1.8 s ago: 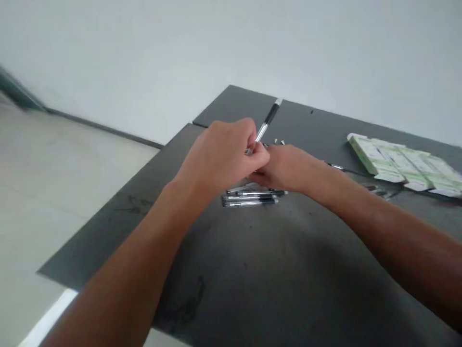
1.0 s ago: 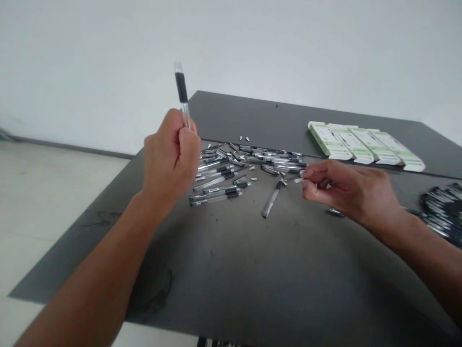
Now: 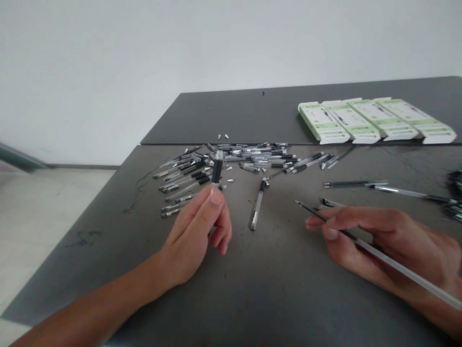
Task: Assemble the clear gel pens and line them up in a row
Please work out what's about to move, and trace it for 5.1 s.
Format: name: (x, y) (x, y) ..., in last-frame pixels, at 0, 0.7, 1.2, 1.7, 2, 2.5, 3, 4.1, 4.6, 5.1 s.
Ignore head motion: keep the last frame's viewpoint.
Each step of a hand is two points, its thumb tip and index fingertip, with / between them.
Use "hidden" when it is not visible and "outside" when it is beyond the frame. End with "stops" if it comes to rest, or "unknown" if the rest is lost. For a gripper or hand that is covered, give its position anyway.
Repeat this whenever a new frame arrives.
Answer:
clear pen barrel with black grip: (216, 179) (266, 228) (282, 259) (282, 267) (282, 268) (281, 264) (278, 260) (280, 255) (302, 274) (300, 265)
black gel ink refill: (365, 246) (347, 214) (417, 211) (409, 196) (407, 194) (415, 191) (403, 194) (281, 254) (302, 274) (300, 265)
left hand: (222, 188)/(220, 227) (267, 250)/(255, 273) (284, 281)/(265, 298) (287, 288)/(265, 306) (288, 292)/(263, 309) (288, 289)/(265, 302) (283, 283)/(266, 299) (290, 280)/(269, 287) (299, 314)/(284, 292) (287, 295)/(276, 278)
right hand: (330, 223)/(323, 225) (349, 246)/(336, 176) (377, 253)/(409, 160) (371, 244)/(341, 167) (369, 235)/(337, 165) (367, 230)/(350, 168) (365, 223)/(342, 174) (356, 243)/(387, 181) (302, 199)/(297, 190) (231, 178)/(233, 175)

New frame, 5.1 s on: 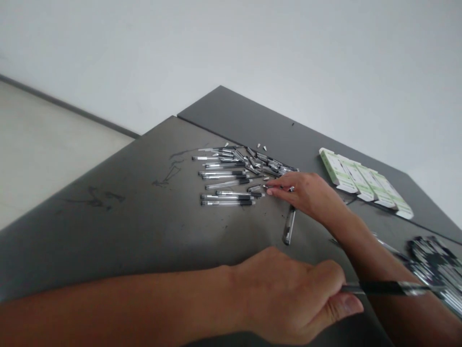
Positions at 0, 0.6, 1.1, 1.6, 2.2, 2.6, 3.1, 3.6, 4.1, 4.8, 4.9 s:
clear pen barrel with black grip: (368, 288) (358, 281) (336, 279) (321, 284) (320, 279) (322, 282) (320, 280) (327, 279) (342, 282) stops
black gel ink refill: (368, 288) (358, 281) (336, 279) (321, 284) (320, 279) (322, 282) hidden hidden hidden hidden hidden
silver cone pen tip: hidden (268, 185) (366, 266) (399, 282) (396, 282) (384, 286) (375, 285) (413, 287) (364, 267) (423, 288) (423, 286)
left hand: (357, 312)/(331, 295) (353, 305)/(327, 294) (339, 295)/(314, 304) (321, 293)/(304, 309) (319, 288)/(303, 307) (319, 290)/(303, 307) (316, 290)/(299, 301) (336, 295)/(309, 300) (360, 305)/(332, 315) (364, 306)/(335, 321) (362, 308)/(332, 321)
right hand: (271, 189)/(267, 186) (272, 187)/(270, 190) (368, 262)/(352, 272) (389, 294)/(396, 276) (395, 294)/(390, 275) (386, 302)/(384, 279) (371, 289)/(371, 285) (388, 299)/(398, 281) (447, 331)/(408, 269) (416, 291)/(412, 275) (402, 290)/(420, 283)

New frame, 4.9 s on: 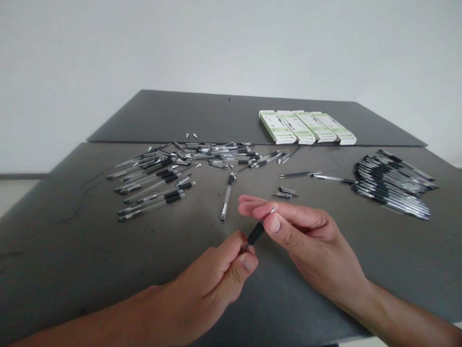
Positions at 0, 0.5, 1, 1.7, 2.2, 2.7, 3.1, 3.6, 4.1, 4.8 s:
clear pen barrel with black grip: (253, 236) (252, 235) (251, 237) (252, 237) (258, 244) (255, 246) (264, 235) (242, 227) (244, 230) (242, 232)
silver cone pen tip: (271, 214) (265, 217) (269, 215) (266, 219) (284, 221) (282, 219) (287, 212) (264, 198) (265, 208) (263, 210)
clear pen cap with black clip: hidden hidden hidden hidden hidden (170, 181) (179, 181) (206, 165) (266, 180) (272, 186)
left hand: (258, 255)/(251, 276) (256, 248)/(247, 273) (257, 254)/(248, 276) (257, 252)/(246, 275) (261, 261)/(251, 277) (255, 274)/(240, 275) (257, 283)/(254, 265) (240, 248)/(229, 262) (247, 239)/(234, 270) (241, 243)/(230, 276)
right hand: (262, 226)/(258, 214) (266, 218)/(256, 207) (267, 218)/(254, 214) (263, 216)/(253, 211) (276, 224)/(260, 192) (196, 186)/(188, 187) (180, 182)/(182, 183) (216, 168)/(215, 153) (270, 174)/(266, 168) (278, 185)/(273, 171)

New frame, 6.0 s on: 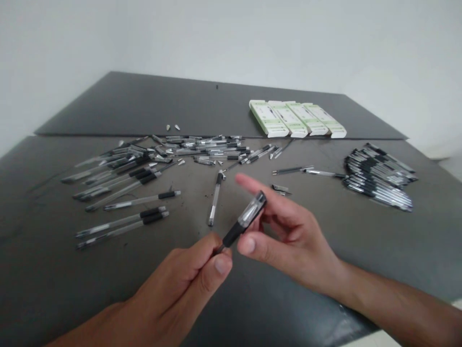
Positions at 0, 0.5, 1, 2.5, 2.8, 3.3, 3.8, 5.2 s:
clear pen barrel with black grip: (230, 238) (439, 188) (380, 209) (402, 207) hidden hidden hidden hidden
clear pen cap with black clip: (253, 209) outside (359, 201) (388, 202) hidden hidden hidden hidden
left hand: (234, 253)/(220, 287) (225, 262)/(236, 265) unknown
right hand: (236, 247)/(231, 191) (423, 206)/(396, 200) (383, 214)/(371, 209) (383, 205)/(386, 200) (367, 199)/(371, 188) (234, 202)/(231, 199) (217, 191)/(219, 188) (231, 153)/(229, 152)

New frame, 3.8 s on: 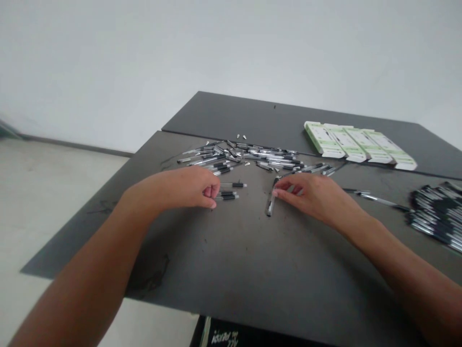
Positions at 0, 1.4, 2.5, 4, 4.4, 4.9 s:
clear pen barrel with black grip: (213, 195) hidden (275, 217) (276, 215) (279, 214) (275, 211)
black gel ink refill: hidden hidden (410, 189) (395, 186) (369, 194) (280, 209)
right hand: (277, 191)/(276, 190) (295, 164)/(290, 163) (400, 183)/(433, 177) (385, 181)/(407, 176) (360, 195)/(387, 189) (384, 175)/(379, 174)

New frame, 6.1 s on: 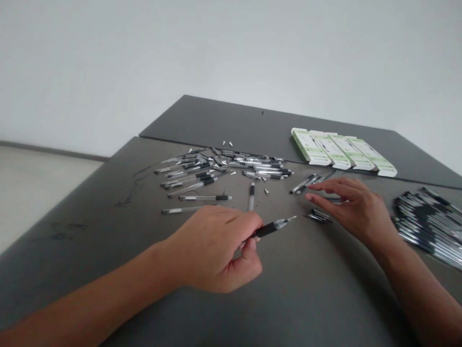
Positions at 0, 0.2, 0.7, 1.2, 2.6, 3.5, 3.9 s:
clear pen barrel with black grip: (260, 232) (259, 226) (227, 179) (223, 175) (238, 194) (239, 195) (245, 203)
black gel ink refill: (260, 232) (259, 226) (227, 179) (223, 175) (238, 194) (239, 195) (245, 203)
silver cone pen tip: hidden hidden hidden hidden hidden (283, 166) (310, 166)
left hand: (246, 240)/(253, 243) (249, 235)/(252, 244) (224, 185)/(221, 198) (218, 180)/(218, 196) (236, 196)/(230, 210) (237, 198)/(230, 211) (244, 208)/(237, 220)
right hand: (311, 197)/(309, 189) (314, 195)/(312, 188) (291, 181)/(287, 180) (289, 178)/(285, 177) (295, 168)/(290, 167) (285, 166)/(284, 166) (310, 166)/(302, 172)

